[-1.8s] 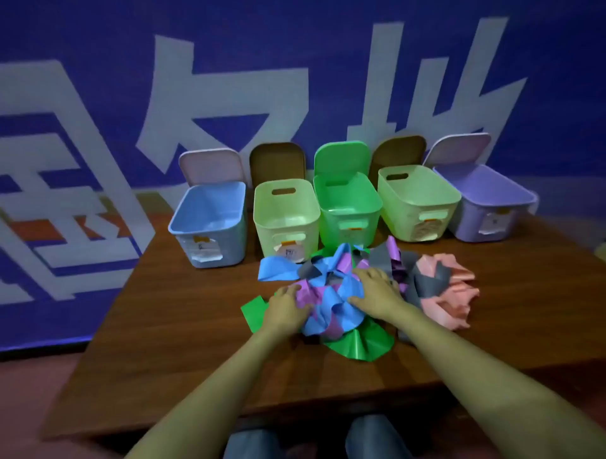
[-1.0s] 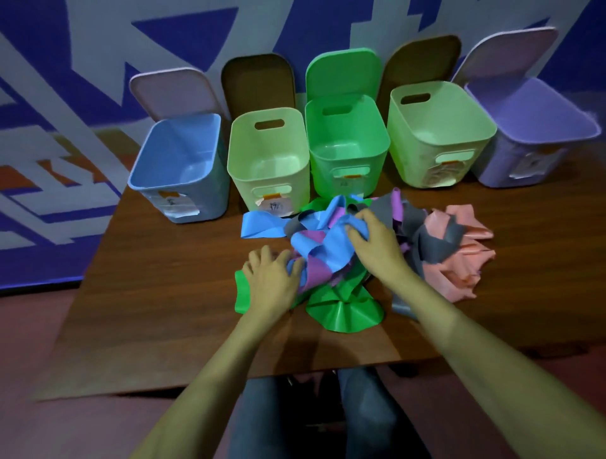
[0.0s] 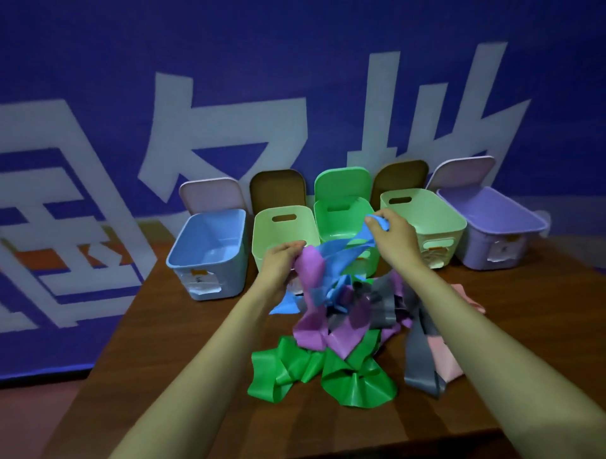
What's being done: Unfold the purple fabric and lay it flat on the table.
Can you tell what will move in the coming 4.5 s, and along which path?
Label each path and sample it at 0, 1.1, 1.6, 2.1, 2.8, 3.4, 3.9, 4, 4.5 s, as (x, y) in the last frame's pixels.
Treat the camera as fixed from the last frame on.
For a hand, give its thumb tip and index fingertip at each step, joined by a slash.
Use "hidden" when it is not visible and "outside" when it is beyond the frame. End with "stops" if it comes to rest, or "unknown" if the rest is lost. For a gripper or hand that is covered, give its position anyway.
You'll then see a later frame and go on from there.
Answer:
purple fabric band: (310, 289) (325, 268) (325, 283) (318, 275) (323, 285) (298, 284) (301, 286) (294, 282) (325, 267)
blue fabric band: (341, 260) (311, 272) (324, 278) (339, 290) (319, 307) (329, 281) (345, 284) (341, 288) (352, 309)
left hand: (301, 254)/(308, 246) (307, 245)/(300, 252) (299, 267)/(296, 260) (305, 279)/(303, 276) (304, 255)/(300, 260) (284, 268)/(296, 263) (279, 262)/(280, 266) (276, 258)/(277, 263) (326, 229)/(324, 221)
right hand: (368, 217)/(370, 228) (336, 243)/(340, 234) (343, 268)/(351, 259) (363, 246)/(368, 243) (345, 296)/(340, 290) (359, 263)/(357, 265) (386, 252)/(388, 248) (383, 257)/(388, 257) (327, 267)/(322, 258)

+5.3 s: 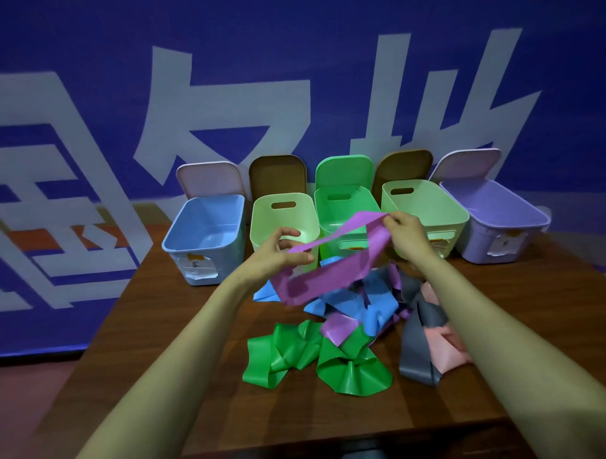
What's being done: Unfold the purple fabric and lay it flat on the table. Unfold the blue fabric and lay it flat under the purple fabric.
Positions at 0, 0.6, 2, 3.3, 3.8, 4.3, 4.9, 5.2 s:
purple fabric band: (331, 270) (329, 251) (311, 248) (230, 308) (217, 307) stops
blue fabric band: (358, 301) (358, 301) (358, 301) (358, 301) (358, 301) (358, 301) (358, 301) (364, 286)
left hand: (315, 259)/(303, 238) (267, 244)/(271, 248) (302, 188)/(311, 199) (156, 308)/(154, 309) (145, 305)/(142, 310) (206, 307)/(200, 300) (333, 300)/(317, 286) (330, 303)/(328, 298)
right hand: (384, 218)/(375, 226) (383, 240)/(381, 242) (308, 248)/(301, 237) (279, 287)/(275, 280) (268, 292)/(266, 288) (269, 308)/(266, 301) (372, 305)/(373, 296) (392, 279)/(391, 280)

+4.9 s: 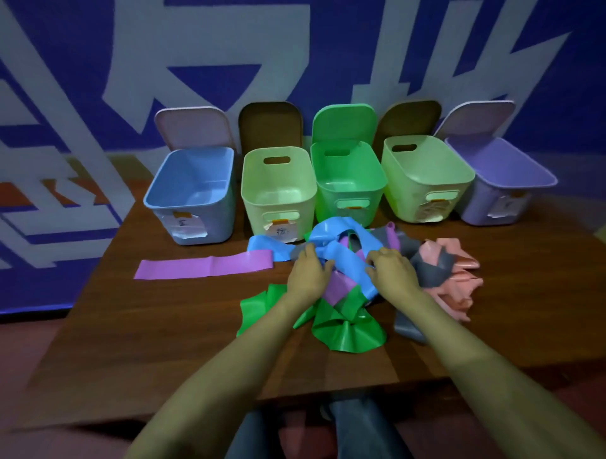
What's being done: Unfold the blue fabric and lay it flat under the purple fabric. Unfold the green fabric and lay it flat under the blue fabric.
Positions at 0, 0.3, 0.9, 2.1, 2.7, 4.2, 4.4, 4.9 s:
blue fabric band: (348, 248) (363, 246) (360, 234) (349, 252) (338, 242) (188, 288) (195, 288) (201, 291)
left hand: (330, 260)/(313, 246) (327, 264)/(324, 258) (332, 173)/(328, 183) (308, 222)/(322, 204) (332, 180)/(324, 185) (121, 282)/(117, 292) (127, 283)/(122, 293) (132, 284)/(126, 292)
right hand: (370, 266)/(371, 257) (393, 240)/(392, 240) (386, 198)/(380, 199) (354, 220)/(357, 224) (317, 222)/(320, 216) (251, 270)/(252, 264) (258, 274)/(260, 268) (263, 282)/(271, 275)

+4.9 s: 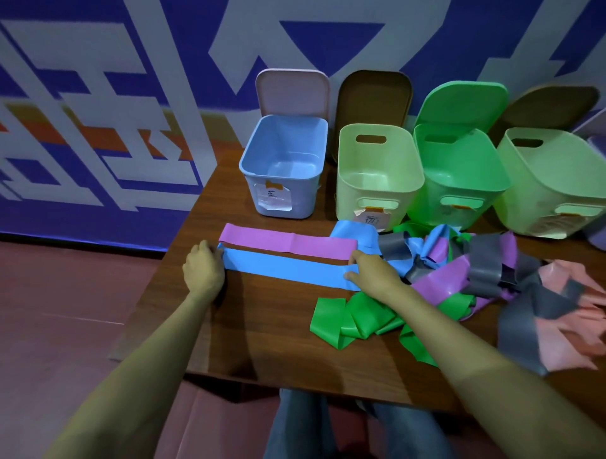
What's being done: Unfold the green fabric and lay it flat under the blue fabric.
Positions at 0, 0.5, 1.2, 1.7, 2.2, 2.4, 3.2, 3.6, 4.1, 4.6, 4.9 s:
blue fabric band: (287, 269) (304, 276) (326, 292) stops
green fabric band: (343, 321) (343, 321) (391, 303) (422, 270) (421, 255) (402, 256) (421, 246) (418, 226) (415, 253) (420, 273) (425, 254)
green fabric band: (375, 315) (375, 315) (404, 307) (423, 285) (422, 270) (413, 269) (430, 262) (433, 240) (424, 271) (427, 288) (439, 271)
green fabric band: (421, 341) (421, 341) (473, 345) (465, 326) stops
left hand: (218, 246)/(210, 253) (247, 254)/(242, 249) (390, 286)/(386, 281) (432, 222)/(420, 239) (441, 201)/(426, 224) (433, 197)/(422, 204) (443, 229)/(437, 231) (415, 191)/(412, 203) (398, 216)/(392, 223) (433, 221)/(424, 230) (415, 228)/(418, 230)
right hand: (346, 271)/(353, 264) (355, 254)/(360, 251) (461, 303)/(452, 289) (474, 297)/(452, 279) (457, 216)/(447, 221) (451, 215)/(449, 227) (460, 196)/(462, 204) (460, 191)/(457, 196) (444, 217)/(441, 219) (440, 257)/(443, 239) (469, 212)/(467, 213)

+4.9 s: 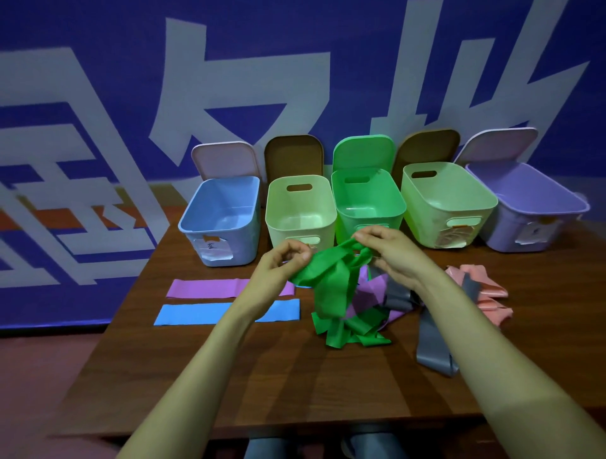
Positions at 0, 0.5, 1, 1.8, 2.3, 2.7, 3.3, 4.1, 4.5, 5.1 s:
green fabric band: (329, 276) (319, 284) (312, 286) (331, 261) (342, 244) (342, 260) (322, 297) (336, 319) (336, 326) (324, 267)
green fabric band: (339, 289) (333, 298) (361, 240) (396, 322) stops
left hand: (310, 255)/(312, 257) (294, 251)/(296, 257) (307, 266)/(309, 274) (336, 207)/(340, 209) (314, 205)/(322, 200) (306, 219)/(301, 219) (256, 320)/(274, 290) (280, 295)/(281, 285) (333, 285)/(332, 281) (259, 222)/(255, 221)
right hand: (354, 236)/(350, 238) (332, 259)/(332, 261) (387, 212)/(386, 217) (340, 271)/(335, 267) (395, 207)/(389, 211) (371, 202)/(377, 209) (381, 314)/(371, 286) (388, 324)/(379, 307) (314, 308)/(323, 274) (367, 300)/(369, 292)

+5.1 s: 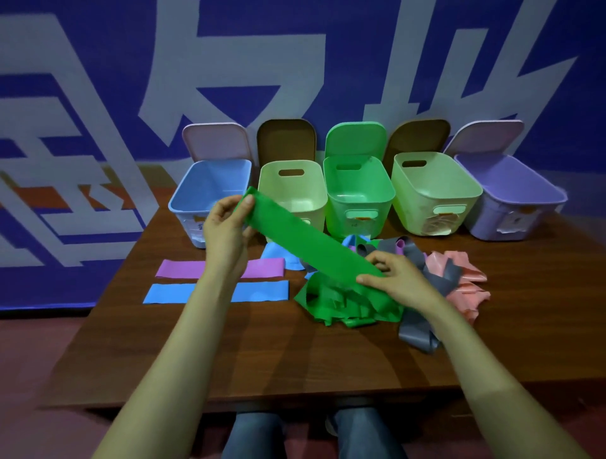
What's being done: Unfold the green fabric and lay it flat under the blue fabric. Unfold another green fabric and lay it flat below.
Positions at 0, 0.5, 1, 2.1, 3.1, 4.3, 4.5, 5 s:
green fabric band: (312, 244) (267, 285) (215, 325) (207, 323) stops
green fabric band: (355, 295) (355, 295) (355, 295) (336, 295) (350, 282) (337, 263) (335, 259) (330, 264)
green fabric band: (339, 310) (339, 310) (339, 310) (339, 314) (355, 336) (348, 342) stops
left hand: (251, 200)/(246, 198) (185, 275)/(174, 277) (141, 311)/(129, 312) (327, 310)/(313, 286) (341, 268)/(334, 283) (319, 251)/(318, 247) (318, 230)/(325, 239) (330, 228)/(321, 213)
right hand: (354, 279)/(356, 272) (331, 273)/(333, 271) (273, 315)/(277, 310) (351, 314)/(354, 285) (360, 258)/(359, 250) (345, 231)/(334, 226) (341, 239)/(336, 215) (340, 227)/(338, 223)

